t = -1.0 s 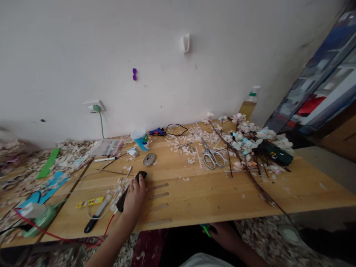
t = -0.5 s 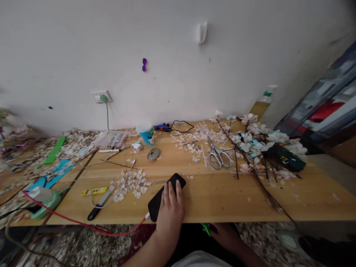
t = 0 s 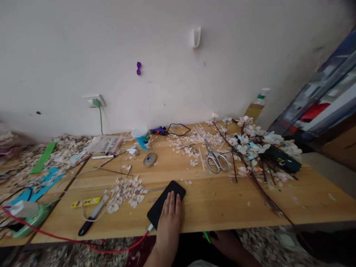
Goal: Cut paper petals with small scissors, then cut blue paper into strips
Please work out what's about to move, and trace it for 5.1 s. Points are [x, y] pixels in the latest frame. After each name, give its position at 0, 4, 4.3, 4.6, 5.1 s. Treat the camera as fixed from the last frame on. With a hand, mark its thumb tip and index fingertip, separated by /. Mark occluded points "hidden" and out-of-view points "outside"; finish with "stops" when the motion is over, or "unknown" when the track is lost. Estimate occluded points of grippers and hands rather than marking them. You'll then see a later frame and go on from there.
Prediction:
blue paper sheet: hidden [195, 182] [218, 209] [220, 211] [219, 213]
small green and blue scissors: [207, 237] [213, 243] [279, 264] [275, 265] [268, 224]
left hand: [174, 210]/[178, 196] [207, 218]/[213, 206] [219, 235]/[227, 229] [212, 234]/[219, 221] [213, 235]/[217, 218]
right hand: [206, 238]/[204, 226] [217, 252]/[212, 244] outside/[255, 256] outside/[261, 257] [260, 219]/[263, 210]

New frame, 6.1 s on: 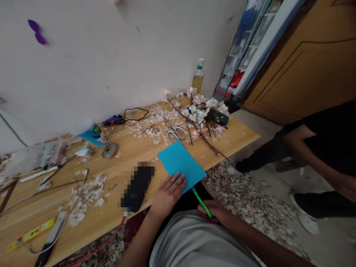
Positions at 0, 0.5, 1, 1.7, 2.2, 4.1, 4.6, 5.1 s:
blue paper sheet: [181, 167] [177, 174] [176, 173] [179, 172] [178, 171] [187, 133] [177, 155] [157, 175]
small green and blue scissors: [201, 202] [202, 205] [199, 206] [200, 207] [207, 203] [189, 160] [179, 169] hidden
left hand: [182, 193]/[189, 182] [181, 201]/[188, 192] [181, 192]/[179, 171] [184, 184]/[189, 171] [186, 183]/[189, 171] [179, 153]/[175, 144] [169, 161]/[172, 154] [131, 187]/[128, 199]
right hand: [199, 208]/[207, 216] [198, 207]/[207, 219] [195, 209]/[205, 221] [194, 212]/[205, 220] [202, 206]/[206, 210] [195, 161]/[194, 163] [183, 170]/[177, 164] [192, 162]/[182, 156]

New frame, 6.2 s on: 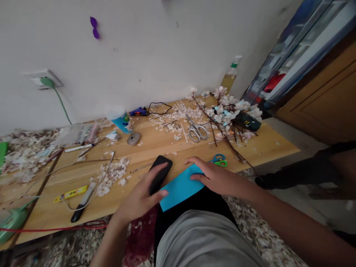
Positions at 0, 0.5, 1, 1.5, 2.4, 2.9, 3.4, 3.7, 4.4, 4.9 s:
black smartphone: [159, 171] [159, 171] [159, 171] [159, 171] [159, 171] [159, 171] [159, 171] [159, 171] [160, 169] [145, 163]
blue paper sheet: [181, 188] [188, 196] [187, 201] [189, 200] [198, 201] [196, 201] [210, 152] [196, 175] [190, 179] [187, 178]
left hand: [166, 192]/[167, 166] [184, 188]/[180, 180] [176, 181]/[174, 182] [175, 178]/[175, 181] [182, 178]/[187, 184] [191, 185]/[193, 193] [189, 207]/[192, 209] [171, 186]/[179, 177] [165, 173]/[156, 160] [153, 163]/[145, 155]
right hand: [192, 177]/[184, 165] [187, 180]/[188, 179] [185, 176]/[186, 178] [188, 173]/[189, 176] [189, 166]/[187, 163] [180, 163]/[180, 167] [213, 120]/[212, 122] [214, 141]/[213, 140] [207, 170]/[204, 166] [192, 188]/[187, 180]

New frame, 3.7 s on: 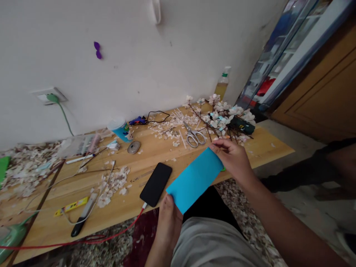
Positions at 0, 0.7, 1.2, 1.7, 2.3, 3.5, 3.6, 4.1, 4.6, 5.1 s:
black smartphone: [156, 185] [160, 177] [145, 171] [136, 172] stops
blue paper sheet: [195, 180] [191, 185] [188, 184] [186, 178] [182, 176] [182, 183] [180, 182] [176, 183] [169, 176] [170, 174]
large silver scissors: [192, 136] [192, 136] [192, 136] [192, 136] [192, 136] [192, 136] [192, 136] [190, 135] [215, 150] [226, 194]
left hand: [170, 192]/[178, 183] [166, 180]/[156, 167] [153, 170]/[145, 163] [177, 191]/[177, 174] [177, 184]/[179, 169] [179, 190]/[186, 177] [177, 188]/[187, 178] [196, 200]/[200, 185] [187, 197]/[189, 179] [186, 191]/[190, 176]
right hand: [209, 146]/[209, 145] [206, 174]/[203, 170] [193, 194]/[187, 186] [182, 202]/[178, 183] [181, 180]/[177, 168] [211, 178]/[202, 172] [209, 164]/[204, 159] [194, 140]/[195, 140] [220, 164]/[222, 155] [235, 208]/[235, 197]

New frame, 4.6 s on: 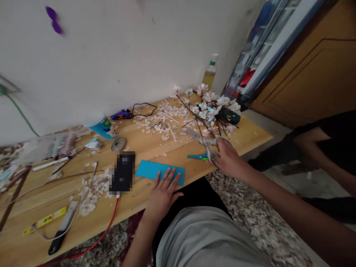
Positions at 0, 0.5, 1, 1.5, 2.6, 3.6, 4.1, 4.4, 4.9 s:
large silver scissors: [206, 142] [216, 184] [210, 178] [215, 186] [211, 185] [207, 177] [204, 178] stops
left hand: [180, 191]/[181, 173] [178, 185]/[181, 170] [175, 177]/[178, 172] [179, 184]/[179, 175] [176, 178]/[178, 179] [183, 186]/[181, 180] [182, 178]/[180, 162] stops
right hand: [210, 156]/[212, 147] [225, 195]/[224, 185] [218, 188]/[219, 179] [227, 197]/[224, 185] [224, 197]/[222, 185] [215, 189]/[215, 177] [216, 187]/[214, 176] stops

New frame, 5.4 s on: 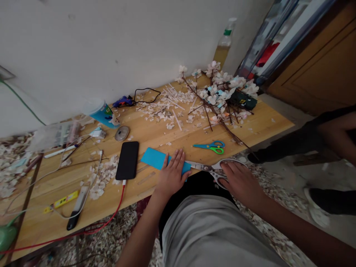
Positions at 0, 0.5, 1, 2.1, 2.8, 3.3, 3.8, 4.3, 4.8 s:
large silver scissors: [209, 168] [207, 169] [206, 169] [208, 174] [207, 172] [205, 171] stops
left hand: [190, 172]/[187, 153] [178, 165]/[174, 148] [178, 165]/[174, 149] [174, 166]/[172, 151] [175, 167]/[173, 152] [181, 179]/[176, 154] [185, 182]/[183, 163] [180, 182]/[186, 169] [181, 182]/[186, 169]
right hand: [222, 176]/[220, 168] [218, 178]/[216, 167] [216, 178]/[214, 168] [220, 183]/[220, 175] [218, 184]/[220, 173] [213, 183]/[217, 173] [211, 179]/[210, 170] [213, 183]/[214, 171] [215, 178]/[213, 168]

